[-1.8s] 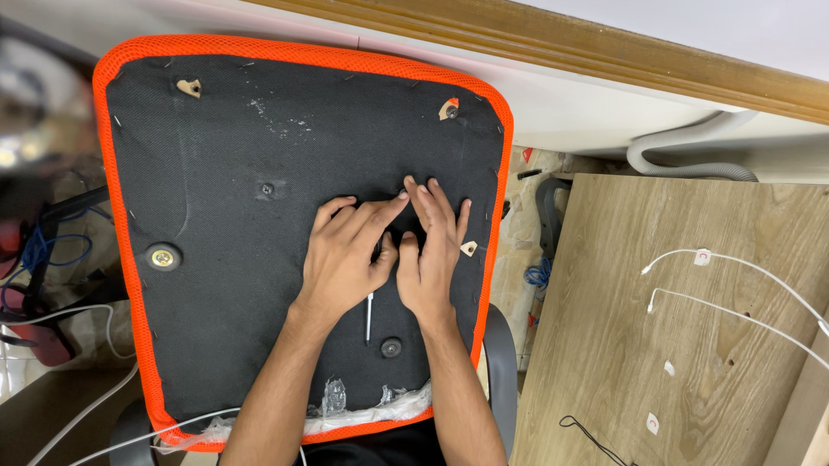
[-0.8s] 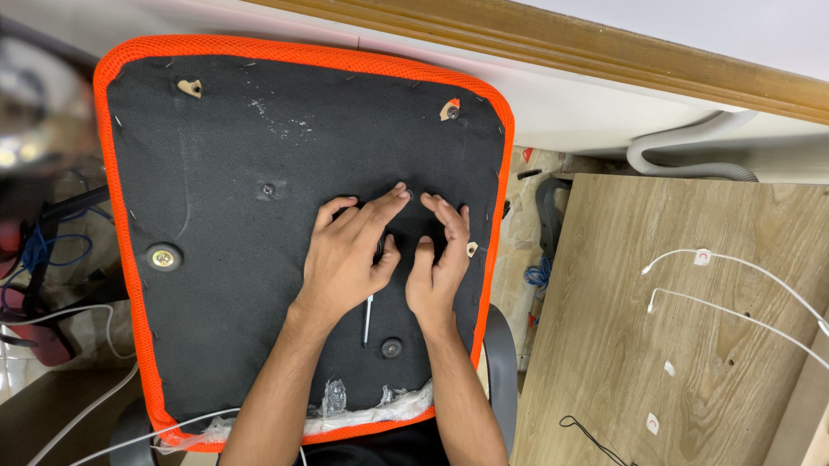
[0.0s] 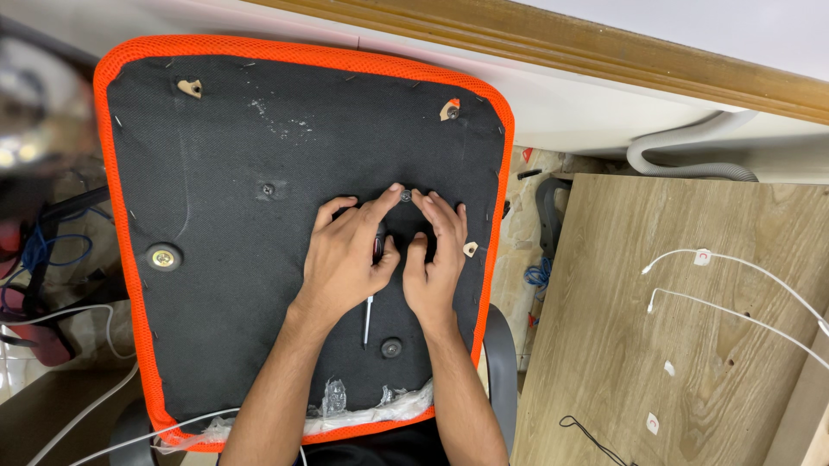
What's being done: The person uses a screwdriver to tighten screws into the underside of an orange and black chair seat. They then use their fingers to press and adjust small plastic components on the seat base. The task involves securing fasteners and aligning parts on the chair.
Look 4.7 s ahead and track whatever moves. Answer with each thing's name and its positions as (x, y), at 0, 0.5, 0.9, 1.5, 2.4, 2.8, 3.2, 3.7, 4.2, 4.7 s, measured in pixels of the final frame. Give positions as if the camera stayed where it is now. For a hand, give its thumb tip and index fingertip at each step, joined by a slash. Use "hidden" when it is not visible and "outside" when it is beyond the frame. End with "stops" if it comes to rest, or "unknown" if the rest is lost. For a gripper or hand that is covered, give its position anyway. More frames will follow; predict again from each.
black and red screwdriver: (377, 254) (378, 254) (378, 254) (380, 254) (378, 262) (378, 259) (370, 305) (377, 262) (377, 263) (370, 302)
left hand: (388, 239)/(394, 187) (386, 239)/(382, 177) (387, 235)/(387, 179) (390, 237)/(393, 178) (387, 243)/(401, 189) (389, 239)/(405, 199) (387, 238)/(406, 202) (389, 239)/(405, 193) stops
right hand: (421, 234)/(421, 198) (418, 233)/(422, 198) (412, 235)/(422, 198) (402, 234)/(416, 193) (390, 244)/(402, 210) (398, 230)/(416, 196) (387, 246)/(417, 207) (391, 237)/(420, 197) (386, 237)/(419, 199) (385, 244)/(422, 204)

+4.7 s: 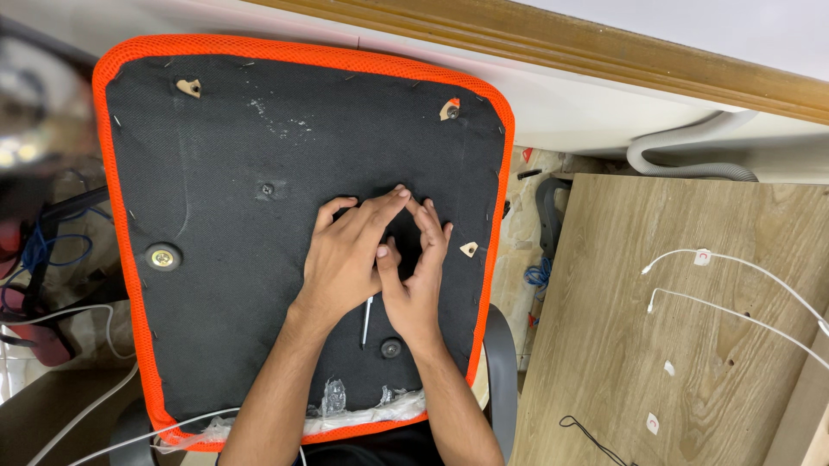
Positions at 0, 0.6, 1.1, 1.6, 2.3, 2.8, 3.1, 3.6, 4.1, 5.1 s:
black and red screwdriver: (369, 303) (377, 263) (372, 249) (359, 246) stops
left hand: (391, 240)/(402, 191) (388, 241)/(401, 189) (387, 237)/(388, 188) (377, 225)/(370, 185) (376, 228)/(381, 197) (376, 227)/(380, 202) stops
right hand: (384, 244)/(422, 205) (386, 236)/(423, 194) (395, 200)/(405, 193) (397, 202)/(409, 181) (392, 197)/(414, 177) (391, 193)/(402, 185) (392, 197)/(395, 185) (394, 202)/(389, 184) (395, 202)/(390, 186) (397, 200)/(401, 186)

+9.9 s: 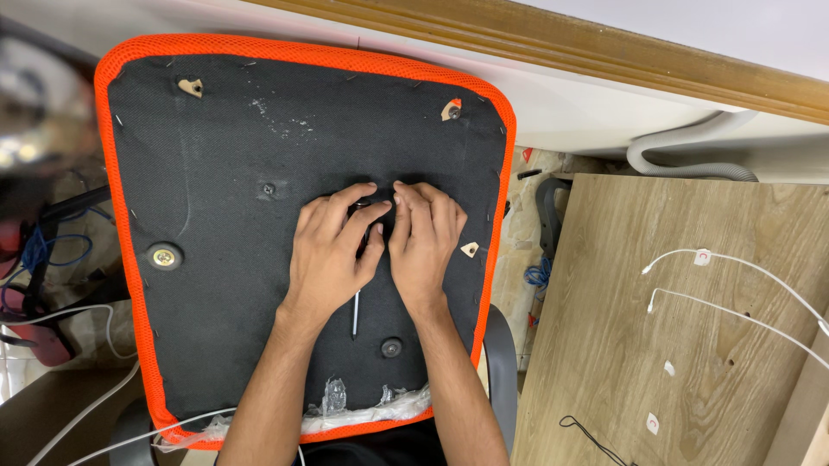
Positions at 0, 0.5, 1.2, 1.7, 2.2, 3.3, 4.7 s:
black and red screwdriver: (360, 250) (360, 250) (360, 247) (360, 246) (344, 233) (343, 240) (347, 245)
left hand: (378, 227)/(382, 206) (378, 227)/(381, 206) (379, 227)/(378, 199) (379, 226)/(376, 191) (362, 209)/(342, 180) (367, 216)/(367, 197) (368, 228)/(372, 208)

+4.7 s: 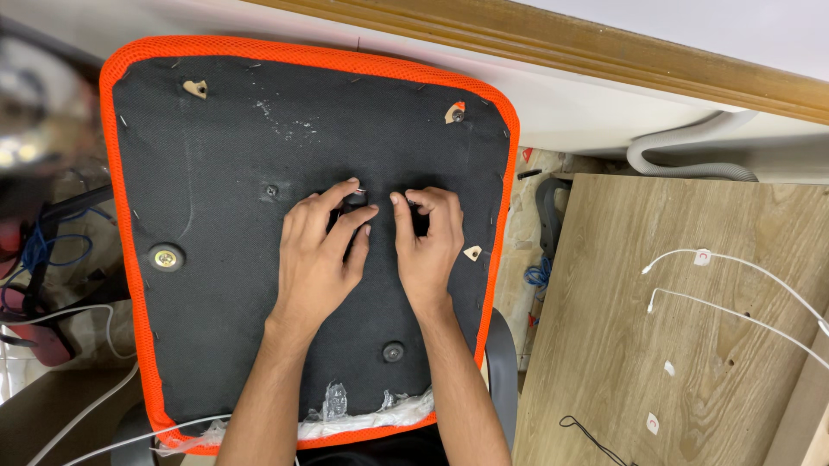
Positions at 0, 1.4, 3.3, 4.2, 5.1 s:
right hand: (393, 199)/(407, 196) (400, 194)/(404, 184) (401, 192)/(400, 182) (400, 191)/(399, 179) (399, 192)/(407, 184)

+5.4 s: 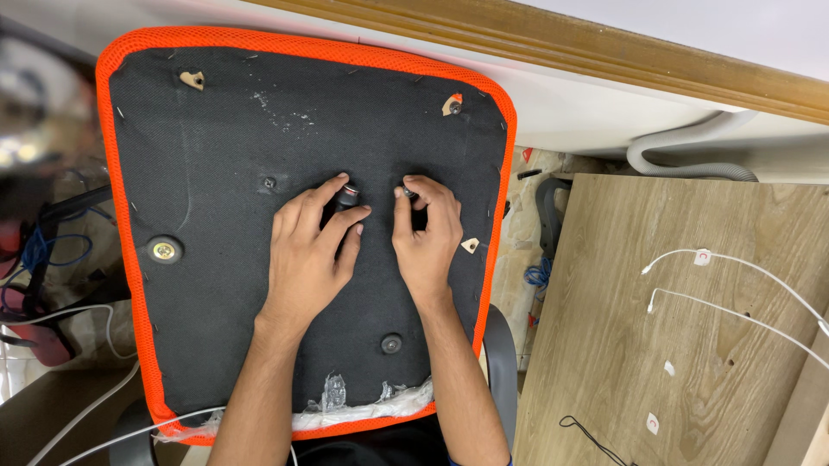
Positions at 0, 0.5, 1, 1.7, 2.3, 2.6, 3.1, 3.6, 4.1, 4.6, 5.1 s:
small black screw: (408, 192) (409, 192) (412, 191) (410, 195) hidden hidden hidden (375, 230) (360, 228) (327, 220) hidden
left hand: (360, 228)/(363, 212) (360, 227)/(363, 212) (360, 228)/(363, 212) (360, 227)/(363, 212) (360, 229)/(363, 213) (360, 228)/(363, 212) (353, 227)/(349, 207) (366, 237)/(369, 218) (355, 226)/(353, 218) (318, 211)/(326, 199) (332, 214)/(329, 203)
right hand: (397, 193)/(406, 183) (396, 192)/(410, 182) (398, 193)/(422, 181) (394, 193)/(405, 189) (397, 198)/(403, 193) (386, 201)/(391, 200) (378, 222)/(372, 205) (373, 233)/(379, 232) (356, 237)/(363, 229) (321, 252)/(350, 214) (331, 249)/(368, 205)

